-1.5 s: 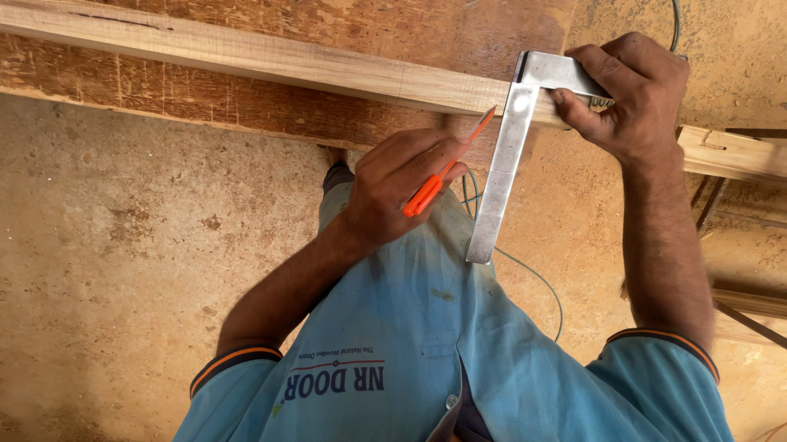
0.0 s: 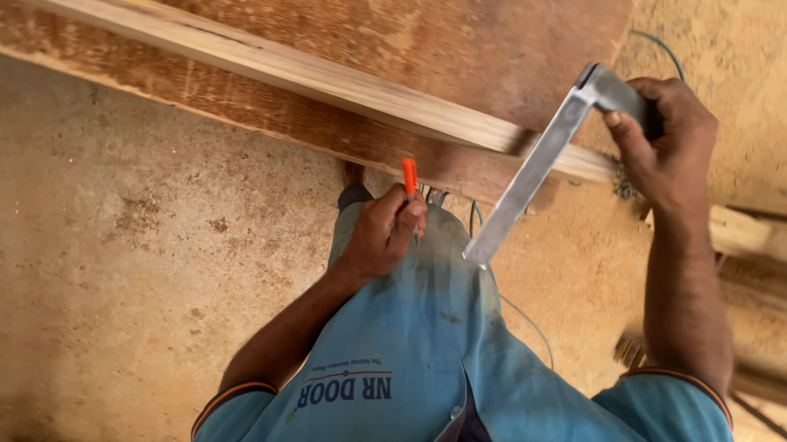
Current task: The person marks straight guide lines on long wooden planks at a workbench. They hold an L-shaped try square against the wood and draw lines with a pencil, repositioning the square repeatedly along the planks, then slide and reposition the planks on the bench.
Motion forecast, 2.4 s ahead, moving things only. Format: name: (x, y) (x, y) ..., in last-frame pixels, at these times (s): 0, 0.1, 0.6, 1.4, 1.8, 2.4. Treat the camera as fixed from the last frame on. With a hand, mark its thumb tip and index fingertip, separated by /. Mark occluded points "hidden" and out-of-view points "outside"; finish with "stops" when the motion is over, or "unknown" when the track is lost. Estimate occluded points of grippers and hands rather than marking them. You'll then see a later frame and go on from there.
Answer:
small steel try square: (557, 136) (539, 97) outside outside outside outside
pencil with orange cap: (412, 194) (411, 193) (289, 160) (77, 17) outside outside
left hand: (421, 204)/(419, 214) (416, 207)/(415, 214) (291, 179)/(293, 182) (73, 29)/(90, 52) outside outside
right hand: (604, 114)/(621, 101) (592, 90)/(612, 64) outside outside outside (355, 95)/(374, 46)

